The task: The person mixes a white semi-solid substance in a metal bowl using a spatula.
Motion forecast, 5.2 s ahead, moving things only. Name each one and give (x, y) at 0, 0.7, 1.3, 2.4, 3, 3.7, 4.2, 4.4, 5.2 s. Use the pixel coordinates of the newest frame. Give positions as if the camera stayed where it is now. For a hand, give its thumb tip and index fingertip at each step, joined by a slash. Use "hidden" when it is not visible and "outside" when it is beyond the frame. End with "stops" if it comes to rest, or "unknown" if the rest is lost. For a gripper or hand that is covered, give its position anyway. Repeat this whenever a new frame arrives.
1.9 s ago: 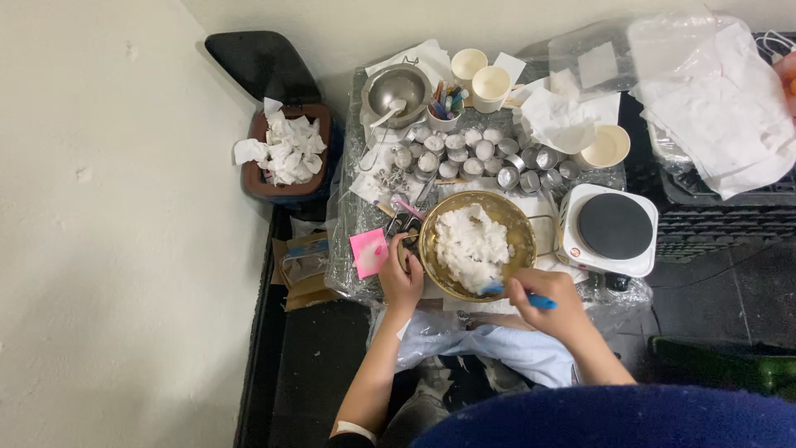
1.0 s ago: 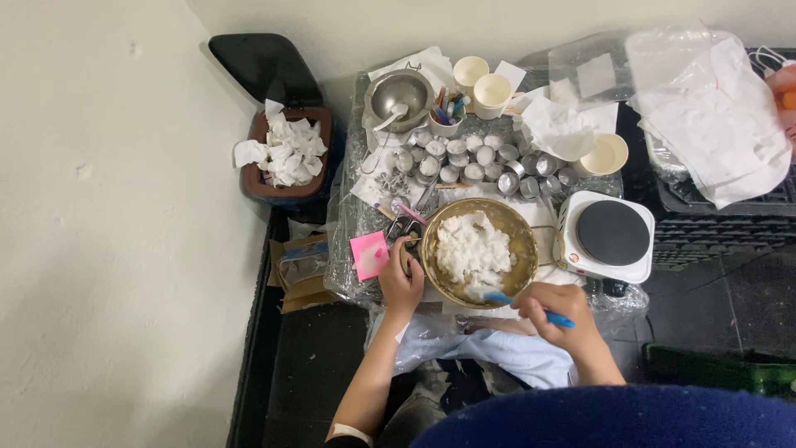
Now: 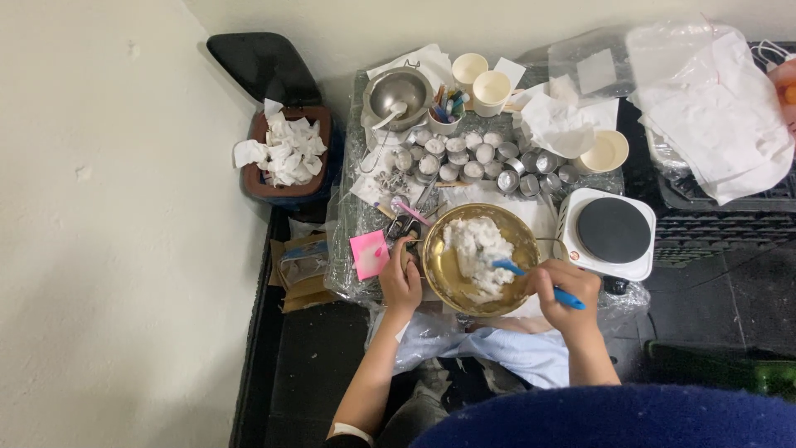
blue silicone spatula: (536, 281) (525, 282) (564, 274) (492, 288) (550, 265) (558, 274) (511, 280) (517, 268) (500, 300)
left hand: (410, 260)/(407, 236) (428, 267)/(410, 246) (444, 278)/(410, 251) (432, 274)/(412, 254) (436, 277)/(414, 258) (446, 283)/(415, 266) (448, 285)/(419, 270) (447, 285)/(418, 271) (450, 289)/(420, 278)
right hand: (538, 266)/(528, 280) (527, 273)/(518, 286) (571, 262)/(566, 272) (494, 307)/(492, 304) (559, 262)/(551, 267) (570, 248)/(552, 272) (536, 270)/(514, 278) (546, 265)/(532, 270) (501, 304)/(502, 299)

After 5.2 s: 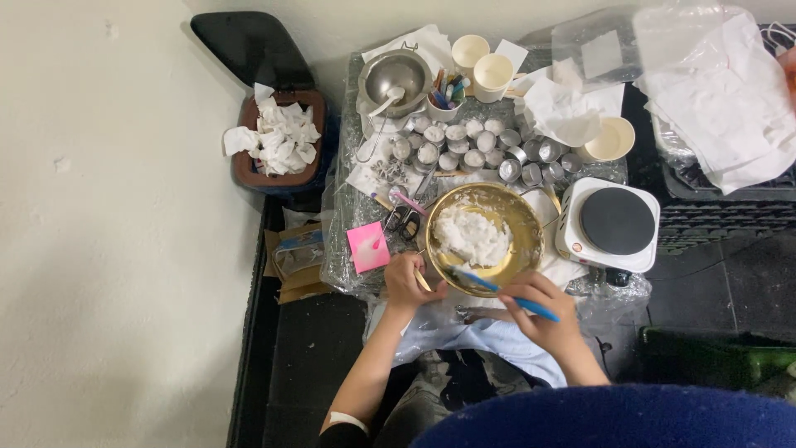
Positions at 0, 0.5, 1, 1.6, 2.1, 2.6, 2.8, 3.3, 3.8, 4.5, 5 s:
blue silicone spatula: (502, 292) (504, 242) (535, 260) (543, 256) (536, 253) (527, 259) (531, 264) (524, 270) (543, 263) (538, 272) (534, 267)
small pink-handled scraper tool: (376, 244) (376, 244) (376, 244) (365, 228) (444, 268) (455, 269) (449, 266) (465, 270) (432, 261) (460, 250) (484, 259)
left hand: (450, 280)/(419, 269) (445, 279)/(424, 268) (439, 278)/(414, 269) (382, 229)/(378, 220) (459, 253)/(457, 255) (470, 257)/(465, 262) (462, 253)/(458, 259) (475, 259)/(473, 259) (441, 246)/(437, 253) (461, 252)/(457, 258) (481, 265)/(477, 268)
right hand: (503, 296)/(504, 291) (512, 243)/(519, 227) (542, 260)/(558, 262) (600, 265)/(565, 264) (583, 262)/(560, 262) (578, 269)/(553, 271) (578, 270)/(552, 274) (563, 273)/(541, 280) (566, 270)/(558, 262) (554, 282)/(549, 276) (554, 277)/(548, 270)

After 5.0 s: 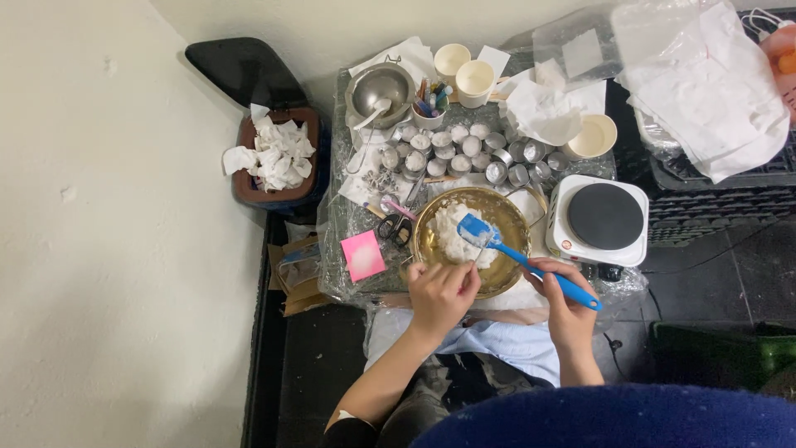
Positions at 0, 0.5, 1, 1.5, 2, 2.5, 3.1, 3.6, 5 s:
small pink-handled scraper tool: (476, 260) (444, 252) (469, 252) (461, 272) (478, 270) (474, 253) (486, 267) (472, 255) (479, 260)
left hand: (474, 266)/(470, 269) (447, 254)/(444, 259) (467, 258)/(464, 263) (468, 262)/(465, 266) (484, 268)/(478, 277) (472, 257)/(468, 264) (482, 273)/(480, 277) (469, 263)/(465, 270) (476, 264)/(471, 273)

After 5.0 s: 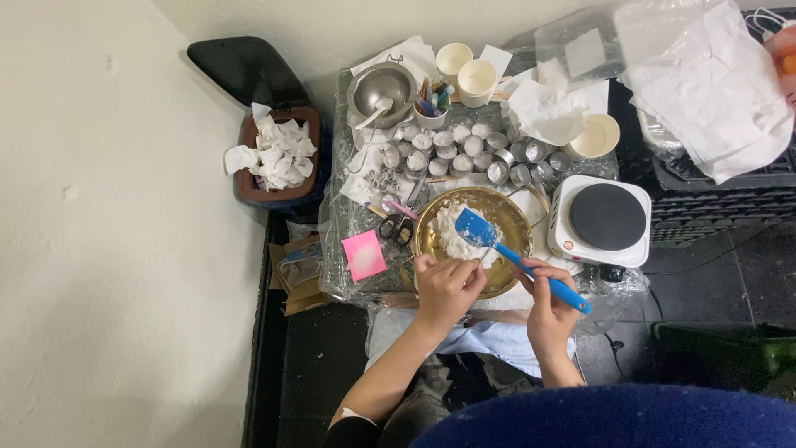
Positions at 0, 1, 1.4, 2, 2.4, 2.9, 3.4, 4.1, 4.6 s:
small pink-handled scraper tool: (481, 259) (453, 249) (462, 250) (459, 254) (481, 258) (451, 246) (453, 251) (476, 262) (449, 252)
left hand: (478, 263)/(473, 272) (454, 253)/(449, 261) (461, 256)/(457, 262) (458, 257)/(455, 264) (475, 265)/(473, 271) (449, 253)/(444, 257) (456, 256)/(452, 261) (473, 267)/(469, 270) (448, 257)/(444, 262)
right hand: (540, 275)/(537, 272) (548, 271)/(544, 266) (539, 275)/(535, 270) (538, 274)/(535, 271) (542, 271)/(539, 266) (550, 270)/(548, 266) (550, 269)/(547, 264) (550, 267)/(546, 261) (573, 263)/(553, 266)

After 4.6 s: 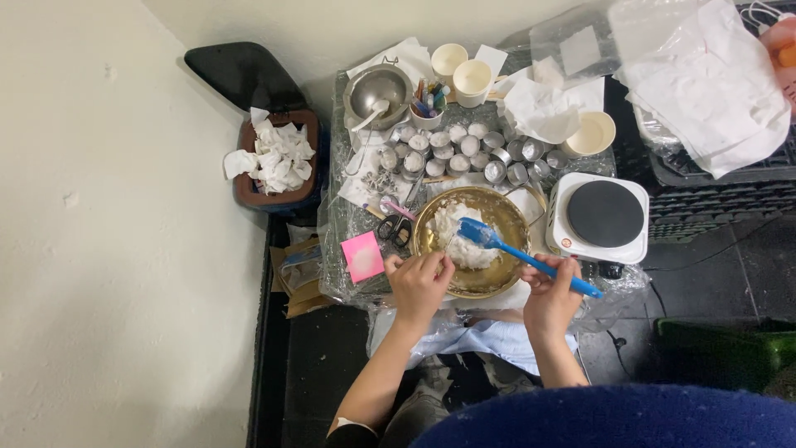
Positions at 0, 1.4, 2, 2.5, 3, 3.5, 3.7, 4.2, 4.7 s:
small pink-handled scraper tool: (448, 251) (482, 262) (476, 262) (461, 256) (443, 254) (481, 269) (454, 255) (468, 259) (462, 258)
left hand: (447, 256)/(443, 262) (480, 269)/(475, 278) (473, 269)/(469, 278) (460, 261)/(457, 268) (443, 258)/(441, 264) (479, 275)/(475, 281) (455, 260)/(453, 267) stops

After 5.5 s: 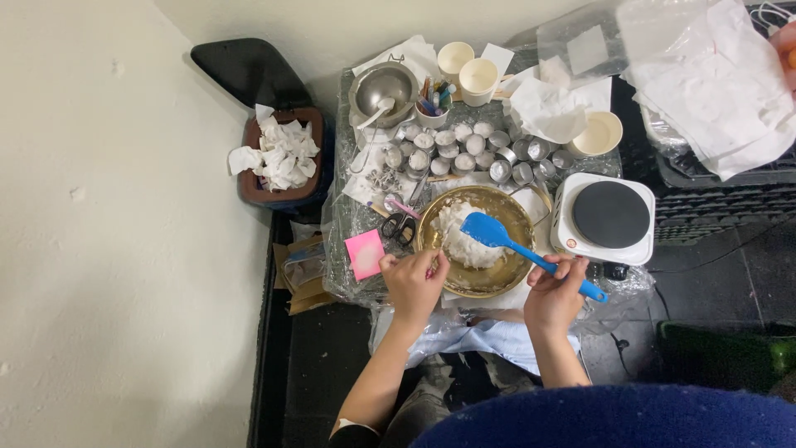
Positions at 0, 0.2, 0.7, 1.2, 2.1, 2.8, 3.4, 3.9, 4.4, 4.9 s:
blue silicone spatula: (532, 256) (542, 265) (538, 261) (529, 265) (508, 275) (514, 259) (546, 252) (551, 239) (547, 239) (545, 268)
small pink-handled scraper tool: (440, 249) (451, 249) (457, 254) (456, 254) (423, 265) (372, 241) (373, 253) stops
left hand: (441, 253)/(438, 261) (452, 256)/(448, 261) (459, 263)/(454, 263) (459, 266)/(457, 261) (436, 252)/(431, 257) (379, 232)/(371, 229) (429, 291)/(409, 247) (441, 298)/(413, 273) (445, 305)/(411, 284) (451, 295)/(415, 286)
right hand: (588, 262)/(563, 273) (591, 284)/(563, 290) (554, 272)/(543, 277) (534, 273)/(527, 281) (515, 288)/(509, 290) (525, 262)/(518, 268) (556, 249)/(554, 254) (560, 249)/(558, 238) (553, 255)/(549, 243) (553, 259)/(551, 259)

